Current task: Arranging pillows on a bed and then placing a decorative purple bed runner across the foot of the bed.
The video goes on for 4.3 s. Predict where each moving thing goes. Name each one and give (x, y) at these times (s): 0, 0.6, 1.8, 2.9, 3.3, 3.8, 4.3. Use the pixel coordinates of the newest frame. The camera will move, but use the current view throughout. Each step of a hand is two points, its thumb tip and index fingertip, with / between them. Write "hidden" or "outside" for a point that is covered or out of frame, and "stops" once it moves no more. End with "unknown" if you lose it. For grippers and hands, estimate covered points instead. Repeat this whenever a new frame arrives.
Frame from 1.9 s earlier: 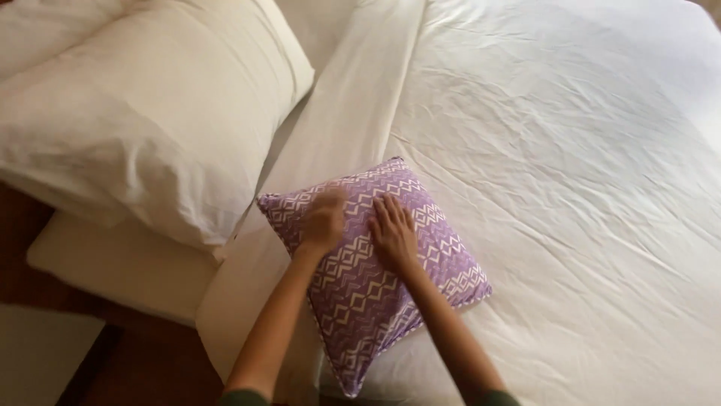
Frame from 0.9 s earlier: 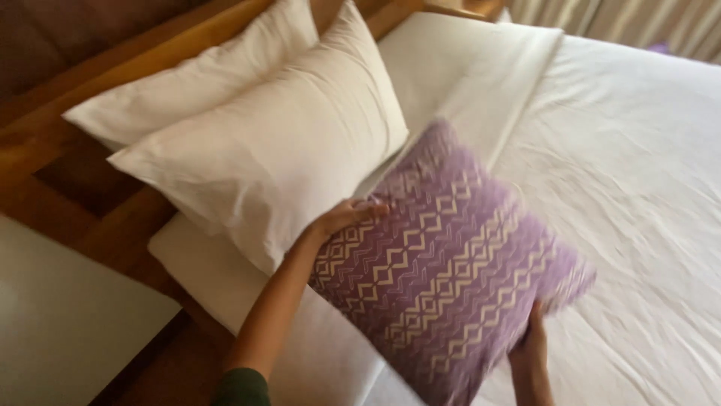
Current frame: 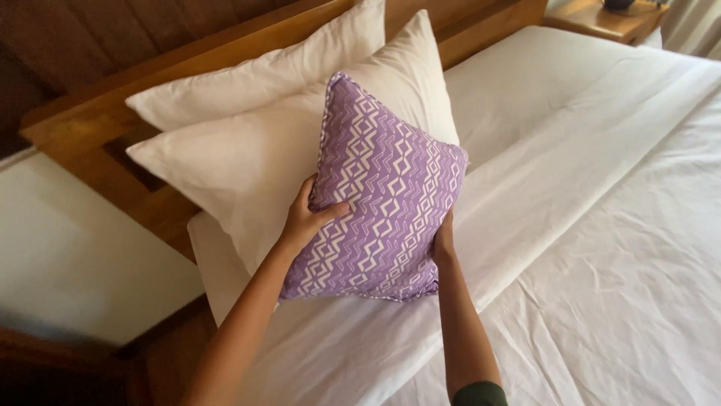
purple patterned cushion: (375, 203) (384, 190) outside hidden hidden hidden hidden
right hand: (444, 203)/(442, 198) (460, 203)/(453, 202) unknown

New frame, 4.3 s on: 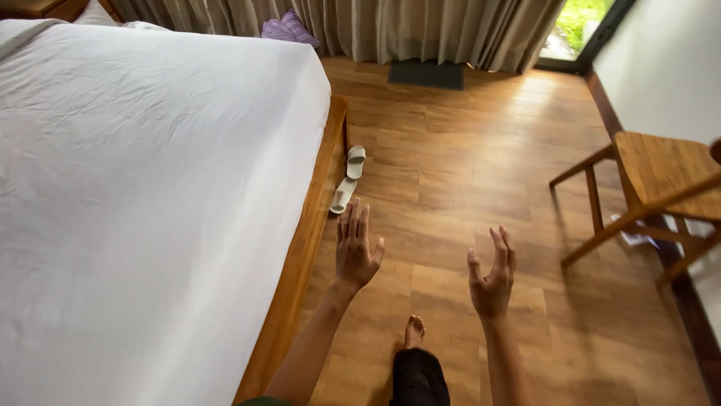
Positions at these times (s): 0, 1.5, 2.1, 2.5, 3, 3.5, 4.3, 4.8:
left hand: (381, 242)/(368, 206) outside outside outside (288, 35)/(281, 33) (235, 3)/(226, 1) (157, 26)/(151, 30) (126, 46)/(122, 61)
right hand: (471, 251)/(491, 229) outside outside outside (295, 38)/(297, 35) outside (155, 8)/(149, 6) (149, 36)/(141, 36)

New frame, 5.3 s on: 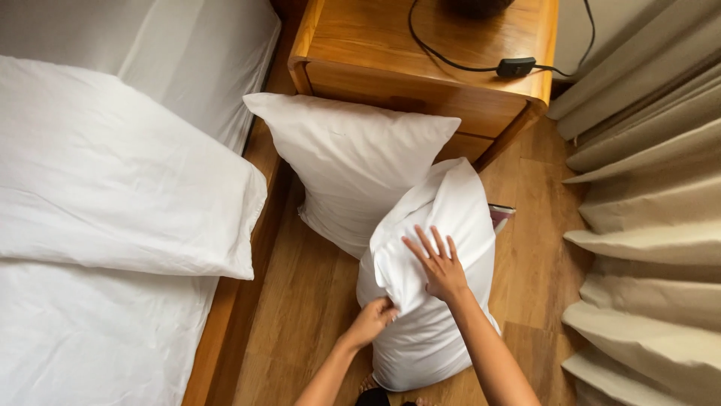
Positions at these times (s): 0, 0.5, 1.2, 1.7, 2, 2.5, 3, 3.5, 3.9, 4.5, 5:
white pillow: (431, 276) (476, 312) (475, 331) (500, 320) (538, 295) (573, 366) (319, 200) (67, 247) outside hidden hidden
left hand: (401, 311)/(405, 300) (427, 339)/(393, 299) (421, 388)/(403, 364) (358, 303)/(370, 292) (427, 246)/(380, 190) unknown
right hand: (439, 277)/(405, 238) (466, 343)/(466, 342) (618, 320)/(614, 326) outside unknown

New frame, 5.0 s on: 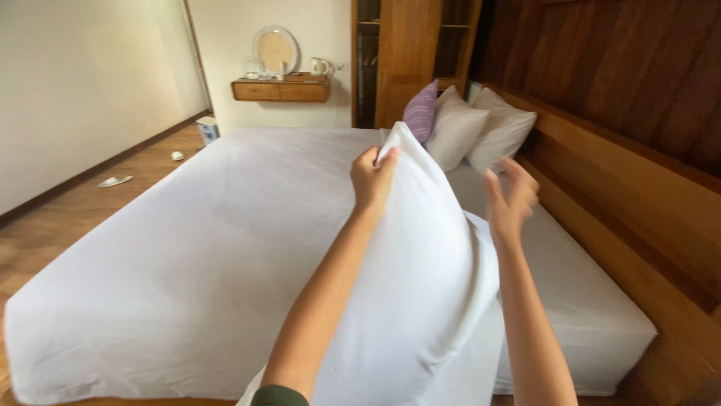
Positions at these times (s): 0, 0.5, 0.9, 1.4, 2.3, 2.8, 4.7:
white pillow: (400, 288) (312, 282) (262, 304) (293, 250) (512, 187) (475, 183) (584, 230)
left hand: (391, 152)/(389, 162) (241, 142)/(245, 149) (132, 142)/(135, 163) (36, 129)/(52, 142) (362, 112)/(363, 125) (470, 87)/(470, 94) (507, 96)/(505, 101)
right hand: (489, 174)/(508, 163) (428, 214)/(406, 217) (383, 199)/(379, 201) (454, 90)/(442, 108) outside/(694, 29) (482, 64)/(484, 75) unknown

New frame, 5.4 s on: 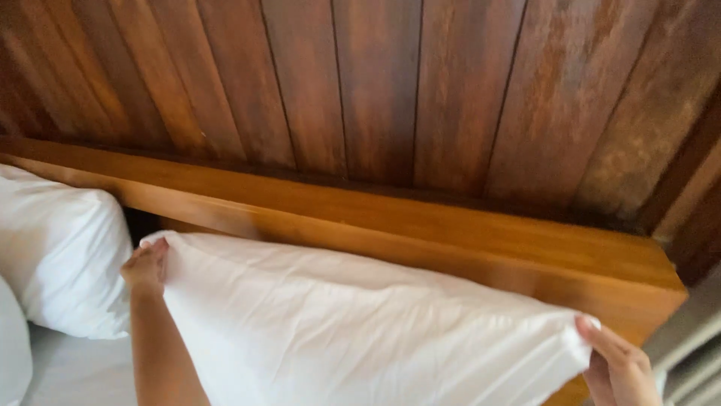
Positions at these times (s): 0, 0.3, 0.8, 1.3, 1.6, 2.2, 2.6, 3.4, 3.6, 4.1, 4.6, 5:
white pillow: (360, 333) (348, 347) (350, 331) (360, 320) (351, 304) (334, 324) (330, 331) (314, 341) (324, 336) (327, 332) (357, 399) (357, 399)
left hand: (141, 247)/(148, 232) (161, 265)/(133, 265) outside/(274, 405) outside/(279, 404) (245, 405)/(253, 402) outside outside outside outside outside outside outside
right hand: (581, 323)/(567, 323) (584, 327)/(588, 322) (326, 307)/(335, 285) (323, 251)/(323, 254) (308, 233)/(309, 234) (332, 271)/(347, 262) (330, 256)/(334, 260) (410, 325)/(409, 306) (434, 302)/(442, 292) (483, 295)/(476, 291) outside outside

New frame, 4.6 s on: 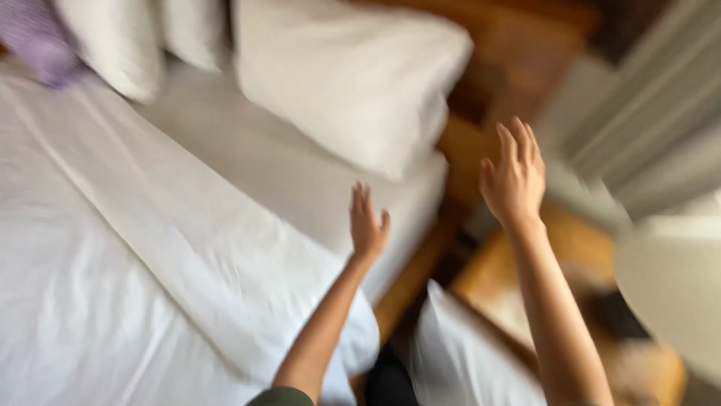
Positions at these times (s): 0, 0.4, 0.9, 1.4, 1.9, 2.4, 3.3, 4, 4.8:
white pillow: (467, 361) (467, 361) (476, 369) (482, 374) outside outside outside (305, 297) (285, 148)
left hand: (384, 213)/(369, 187) (439, 313)/(439, 295) (434, 313)/(439, 297) (428, 299)/(425, 302) (415, 289)/(417, 282) outside unknown
right hand: (487, 163)/(500, 126) (559, 324)/(564, 314) outside outside outside outside (560, 344)/(563, 335) (580, 183)/(568, 182) (476, 136)/(483, 145)

